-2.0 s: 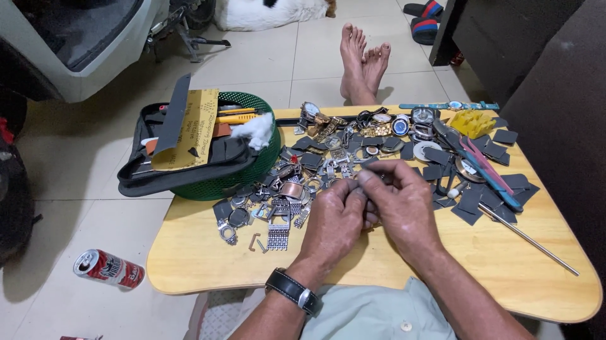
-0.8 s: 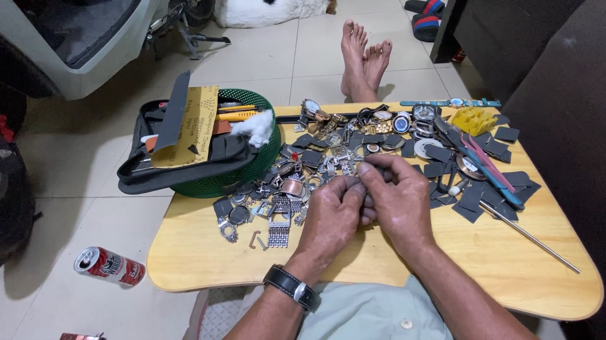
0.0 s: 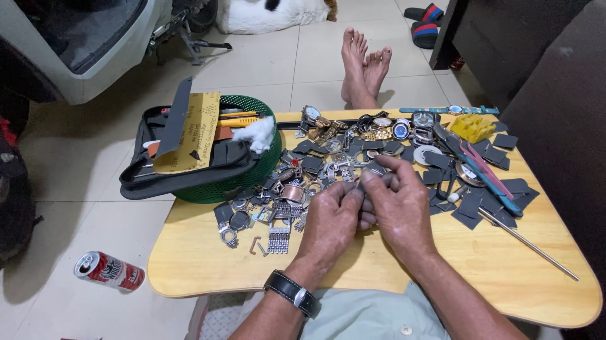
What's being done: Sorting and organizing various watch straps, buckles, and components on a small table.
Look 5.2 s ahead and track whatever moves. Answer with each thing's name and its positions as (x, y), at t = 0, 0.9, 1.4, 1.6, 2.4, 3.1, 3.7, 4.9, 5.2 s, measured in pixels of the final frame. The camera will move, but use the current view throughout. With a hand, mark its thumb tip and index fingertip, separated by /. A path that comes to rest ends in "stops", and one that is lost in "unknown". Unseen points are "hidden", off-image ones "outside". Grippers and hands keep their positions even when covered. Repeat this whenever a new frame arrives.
silver metal link watch band: (371, 178) (365, 191) (363, 192) (367, 186) (363, 191) (369, 188) (365, 192) stops
small dark gray sandpaper piece: (372, 170) (369, 168) (365, 177) (365, 177) (370, 172) (362, 182) (371, 170) (369, 170) (368, 176)
right hand: (366, 173)/(375, 160) (366, 172)/(373, 167) (365, 179)/(368, 166) (361, 181)/(377, 158) (365, 177)/(379, 161) (356, 182)/(373, 163) (367, 176)/(382, 162) (369, 176)/(379, 163) (364, 179)/(379, 164)

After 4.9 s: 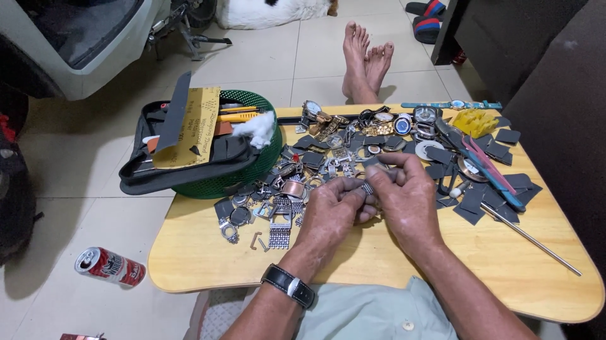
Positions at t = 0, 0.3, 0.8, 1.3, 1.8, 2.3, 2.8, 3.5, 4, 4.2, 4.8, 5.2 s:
silver metal link watch band: (367, 189) (367, 187) (369, 188) (370, 189) (371, 188) (367, 188) (367, 188) (366, 187) (367, 189) (366, 189) (368, 190) (377, 178)
small dark gray sandpaper piece: (371, 164) (371, 170) (375, 166) (371, 167) (375, 165) (370, 166) (371, 165) (371, 172) (373, 166) (372, 168) (373, 167) (367, 178)
right hand: (371, 170)/(381, 157) (367, 173)/(382, 158) (374, 171)/(382, 159) (370, 174)/(376, 165) (376, 169)/(387, 159) (366, 171)/(381, 163) (368, 169)/(378, 164) (378, 170)/(386, 160) (372, 173)/(383, 161) (371, 175)/(383, 162) (372, 171)/(387, 161) (363, 179)/(378, 161)

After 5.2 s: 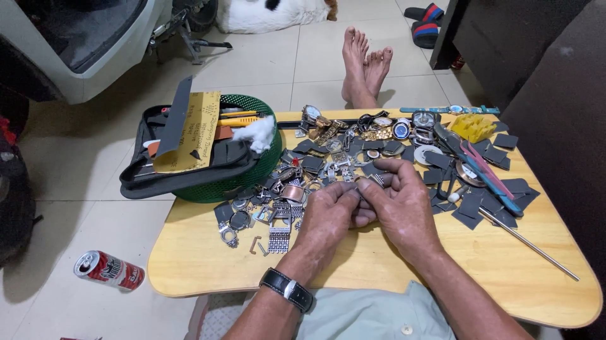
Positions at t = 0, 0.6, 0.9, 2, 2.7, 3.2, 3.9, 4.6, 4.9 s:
silver metal link watch band: (375, 181) (375, 180) (369, 187) (361, 191) (363, 190) stops
small dark gray sandpaper piece: (365, 181) (364, 179) (366, 178) (368, 176) (374, 172) (369, 170) stops
right hand: (361, 182)/(375, 165) (360, 180)/(378, 164) (362, 181)/(371, 168) (365, 182)/(376, 164) (369, 177)/(380, 163) stops

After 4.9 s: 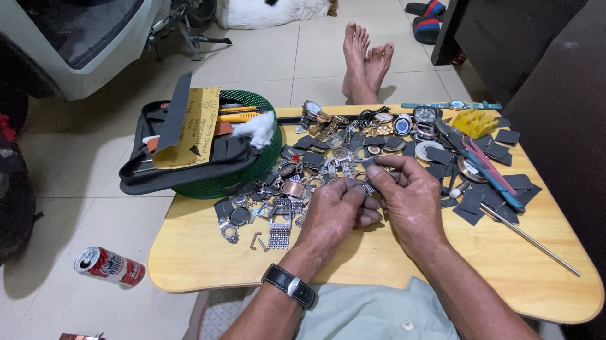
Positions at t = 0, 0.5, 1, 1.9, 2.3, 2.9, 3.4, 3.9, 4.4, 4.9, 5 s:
silver metal link watch band: (368, 187) (374, 180) (376, 177) (370, 188) stops
small dark gray sandpaper piece: (371, 166) (367, 175) (365, 171) (374, 165) (366, 178) (370, 169) (375, 167) (370, 174) (372, 165) stops
right hand: (371, 169)/(378, 160) (362, 177)/(374, 157) (362, 174)/(376, 157) (374, 170)/(385, 157) (365, 176)/(369, 168) (362, 173)/(372, 160) (372, 176)/(383, 156) (370, 175)/(373, 165) (367, 171)/(377, 159) stops

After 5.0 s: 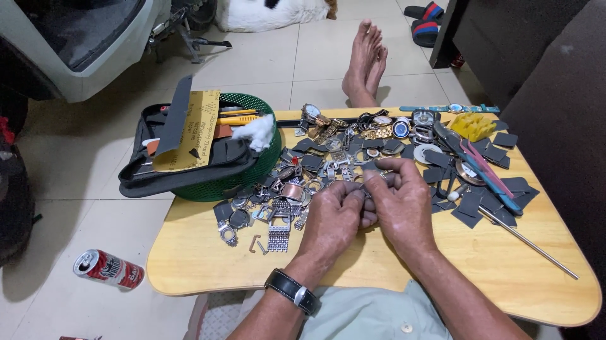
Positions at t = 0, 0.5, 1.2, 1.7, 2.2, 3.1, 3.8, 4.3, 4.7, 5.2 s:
silver metal link watch band: (366, 191) (368, 193) (370, 194) (368, 192) (370, 188) (376, 185) (374, 184) (369, 188) (377, 183) (368, 191)
small dark gray sandpaper piece: (371, 169) (374, 169) (372, 170) (370, 169) (369, 176) (366, 179) (364, 179) (372, 173) (369, 179) (372, 169)

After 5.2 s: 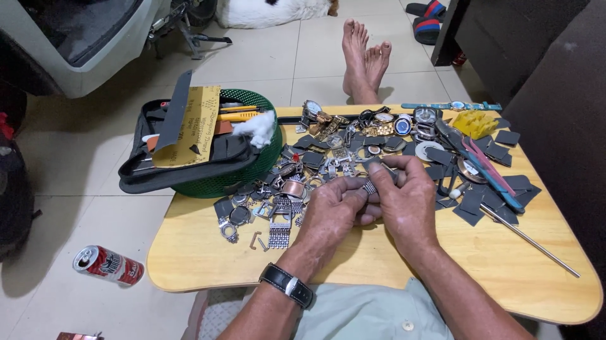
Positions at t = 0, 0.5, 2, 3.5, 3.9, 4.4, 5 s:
silver metal link watch band: (370, 188) (376, 180) (370, 189) (381, 181) (385, 177) (374, 188) (369, 186)
right hand: (374, 168)/(384, 161) (362, 177)/(378, 166) (376, 171)/(385, 162) (366, 178)/(386, 164) (368, 171)/(380, 166) (377, 171)/(385, 157) (371, 179)/(383, 160)

